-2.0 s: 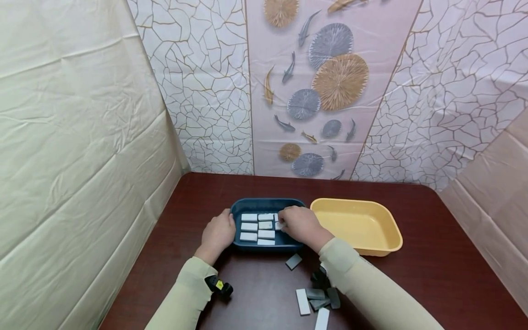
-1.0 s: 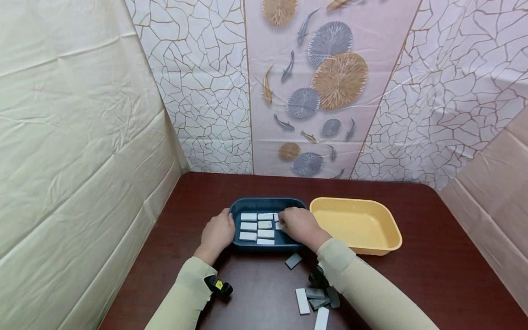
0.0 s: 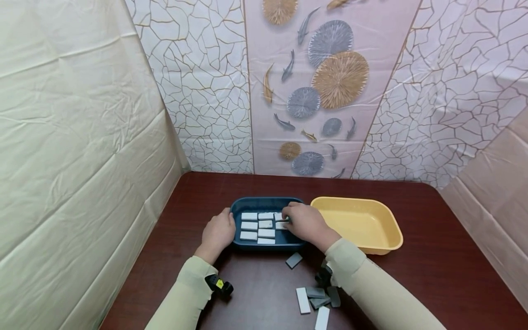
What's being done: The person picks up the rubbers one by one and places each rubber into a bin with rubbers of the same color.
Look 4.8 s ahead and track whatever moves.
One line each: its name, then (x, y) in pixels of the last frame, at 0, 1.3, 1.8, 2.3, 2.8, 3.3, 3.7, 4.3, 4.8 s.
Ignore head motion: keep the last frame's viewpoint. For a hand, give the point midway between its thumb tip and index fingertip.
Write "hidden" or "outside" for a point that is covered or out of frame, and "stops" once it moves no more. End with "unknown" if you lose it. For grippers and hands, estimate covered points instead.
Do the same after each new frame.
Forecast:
white rubber: (303, 301) (303, 301) (301, 299) (300, 297) (299, 296) (300, 295) (304, 280) (306, 248) (299, 231)
right hand: (288, 222) (297, 294) (300, 300) (300, 296) (300, 296) (301, 296) (306, 281) (307, 248) (300, 231)

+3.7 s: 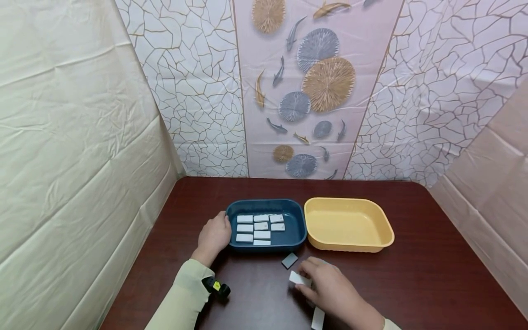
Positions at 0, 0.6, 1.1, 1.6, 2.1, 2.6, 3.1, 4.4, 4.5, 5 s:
white rubber: (299, 279) (300, 247) (293, 231) (288, 226) (280, 230) (278, 233) stops
right hand: (301, 280) (302, 247) (294, 231) (289, 227) (283, 231) stops

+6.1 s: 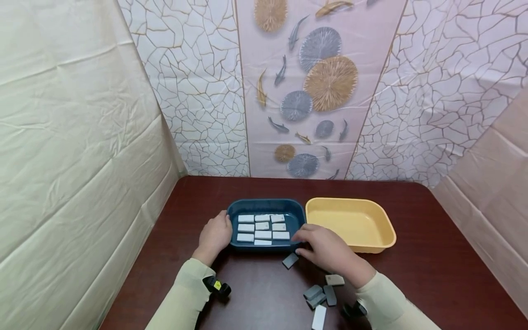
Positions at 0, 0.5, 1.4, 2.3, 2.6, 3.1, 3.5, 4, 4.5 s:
white rubber: (318, 318) (318, 318) (317, 319) (312, 280) (311, 252) (296, 230) (284, 236) (279, 241) (278, 243)
right hand: (298, 247) (306, 297) (316, 320) (317, 280) (315, 255) (298, 233) (287, 235) (285, 239) (284, 240)

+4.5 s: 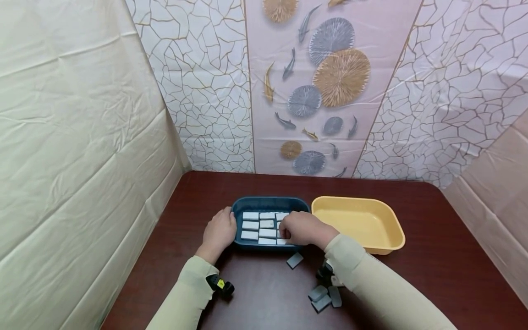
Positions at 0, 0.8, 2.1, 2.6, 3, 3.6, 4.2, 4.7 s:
white rubber: hidden hidden hidden hidden hidden hidden (305, 326) (310, 274)
right hand: (289, 239) (289, 239) outside outside outside outside (305, 327) (313, 275)

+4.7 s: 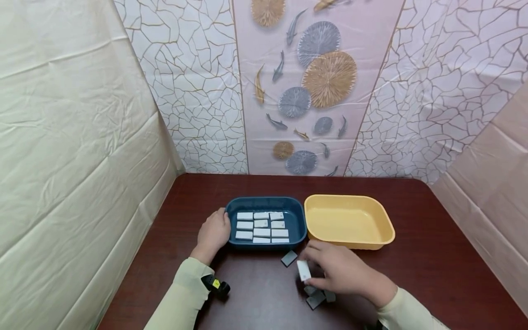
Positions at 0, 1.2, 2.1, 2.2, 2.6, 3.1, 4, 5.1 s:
white rubber: (304, 270) (292, 214) (288, 217) stops
right hand: (307, 271) (295, 216) (293, 218) (293, 218) (292, 218) (304, 212) (329, 279) (339, 281)

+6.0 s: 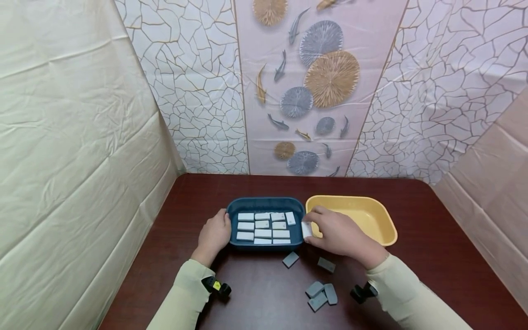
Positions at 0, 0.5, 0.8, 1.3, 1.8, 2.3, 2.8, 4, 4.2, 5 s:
white rubber: (307, 230) (296, 225) (293, 229) (291, 232) (289, 233) (288, 234) (292, 230) stops
dark blue plastic bin: (266, 224) (266, 224) (266, 224) (266, 224) (266, 224) (266, 224) (266, 224) (265, 223) (258, 220) (237, 216)
left hand: (234, 212) (235, 212) (235, 213) (235, 211) (235, 211) (234, 212) (234, 212) (232, 212) (226, 210) (205, 209)
right hand: (309, 231) (298, 226) (297, 230) (299, 234) (299, 234) (297, 232) (302, 225) (329, 268) stops

